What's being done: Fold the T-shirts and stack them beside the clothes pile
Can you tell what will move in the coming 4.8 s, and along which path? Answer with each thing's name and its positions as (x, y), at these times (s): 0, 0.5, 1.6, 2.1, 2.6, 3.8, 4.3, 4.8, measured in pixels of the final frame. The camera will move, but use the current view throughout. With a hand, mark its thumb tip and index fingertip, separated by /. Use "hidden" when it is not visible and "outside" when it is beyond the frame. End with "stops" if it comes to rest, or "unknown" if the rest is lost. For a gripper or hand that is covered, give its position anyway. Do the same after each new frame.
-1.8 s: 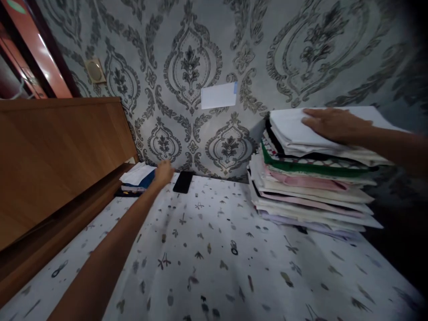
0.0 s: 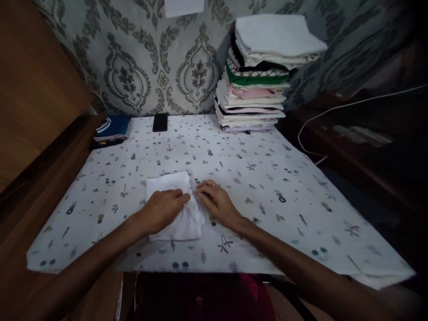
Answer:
white T-shirt with orange cartoon print: (175, 207) (151, 210) (147, 215) (149, 221) (125, 183) (189, 167) (203, 48) (191, 161)
left hand: (176, 203)/(182, 207) (87, 206)/(87, 209) unknown
right hand: (200, 194)/(195, 197) (183, 206)/(180, 202) (171, 193)/(172, 196) (135, 186)/(135, 189) (166, 190)/(179, 199) (241, 184)/(237, 185) (304, 6)/outside (256, 192)/(247, 190)

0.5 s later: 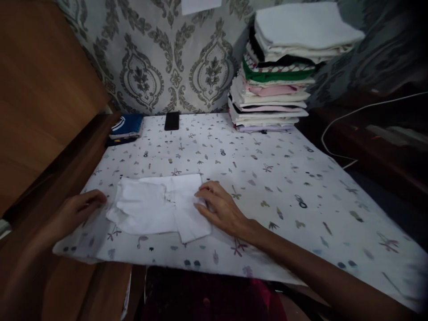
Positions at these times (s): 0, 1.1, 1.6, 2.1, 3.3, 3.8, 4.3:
white T-shirt with orange cartoon print: (163, 207) (160, 212) (161, 218) (141, 180) (202, 167) (226, 42) (205, 160)
right hand: (196, 205)/(193, 201) (184, 191)/(185, 194) (149, 183)/(148, 186) (191, 188)/(202, 197) (260, 186)/(254, 187) outside (278, 195)/(266, 193)

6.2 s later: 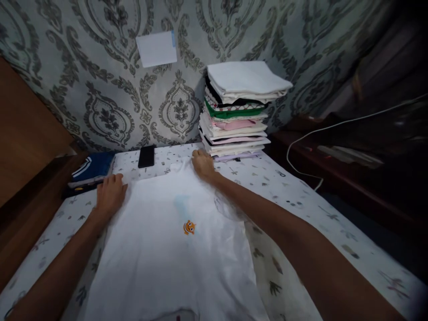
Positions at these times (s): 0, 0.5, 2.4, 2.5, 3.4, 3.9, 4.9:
white T-shirt with orange cartoon print: (175, 239) (174, 243) (178, 236) (178, 237) (174, 255) (178, 255) (178, 251)
left hand: (128, 183)/(126, 178) (134, 207)/(130, 193) (129, 185)/(133, 182) (129, 185)/(131, 185) (117, 218)/(124, 215) (125, 214)/(125, 215) (140, 216)/(137, 199)
right hand: (192, 159)/(191, 158) (208, 187)/(208, 175) (182, 154)/(185, 153) (183, 153)/(186, 153) (219, 222)/(212, 220) (211, 190)/(207, 190) (212, 197)/(209, 186)

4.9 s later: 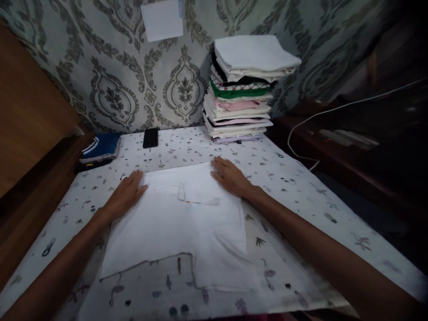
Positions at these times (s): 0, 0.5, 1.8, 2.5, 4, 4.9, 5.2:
left hand: (147, 188)/(143, 174) (203, 203)/(203, 186) (165, 210)/(168, 194) (160, 194)/(152, 182) (154, 182)/(156, 176) (142, 213)/(141, 196) (173, 287)/(190, 275)
right hand: (212, 173)/(210, 164) (211, 177)/(207, 170) (165, 182)/(165, 186) (198, 169)/(196, 165) (206, 163)/(204, 158) (227, 186)/(224, 171) (264, 271)/(239, 259)

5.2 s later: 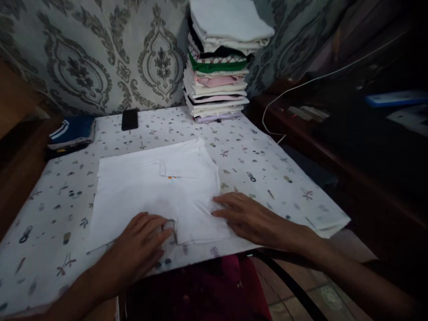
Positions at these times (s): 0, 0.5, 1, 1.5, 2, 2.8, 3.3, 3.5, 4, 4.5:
white T-shirt with orange cartoon print: (160, 192) (159, 188) (157, 171) (158, 172) (160, 173) (162, 170) (162, 166) (162, 166) (161, 170) (157, 169)
left hand: (157, 244)/(171, 233) (101, 234)/(109, 231) (107, 186)/(105, 183) (106, 188)/(104, 185) (174, 157)/(173, 157) (178, 147)/(175, 150) (180, 146)/(177, 148) (180, 146)/(177, 148) (182, 146)/(176, 149) (176, 148)/(174, 151)
right hand: (231, 221)/(212, 215) (216, 214)/(208, 214) (194, 147)/(193, 151) (199, 158)/(192, 157) (223, 172)/(221, 176) (220, 175)/(220, 178) (222, 172)/(224, 175) (229, 165)/(223, 163) (185, 160)/(183, 162) (198, 150)/(192, 147)

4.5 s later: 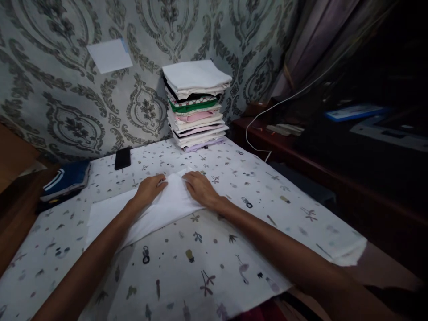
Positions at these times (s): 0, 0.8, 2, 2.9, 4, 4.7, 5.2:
white T-shirt with orange cartoon print: (148, 208) (148, 209) (143, 210) stops
left hand: (166, 182)/(165, 185) (145, 186)/(146, 187) (91, 228)/(92, 229) (103, 231)/(103, 213) (168, 201)/(162, 186) stops
right hand: (187, 182)/(181, 180) (170, 193)/(165, 187) (158, 186)/(158, 187) (165, 192)/(162, 183) (177, 188)/(180, 175) (203, 178)/(204, 187) (210, 200)/(211, 204)

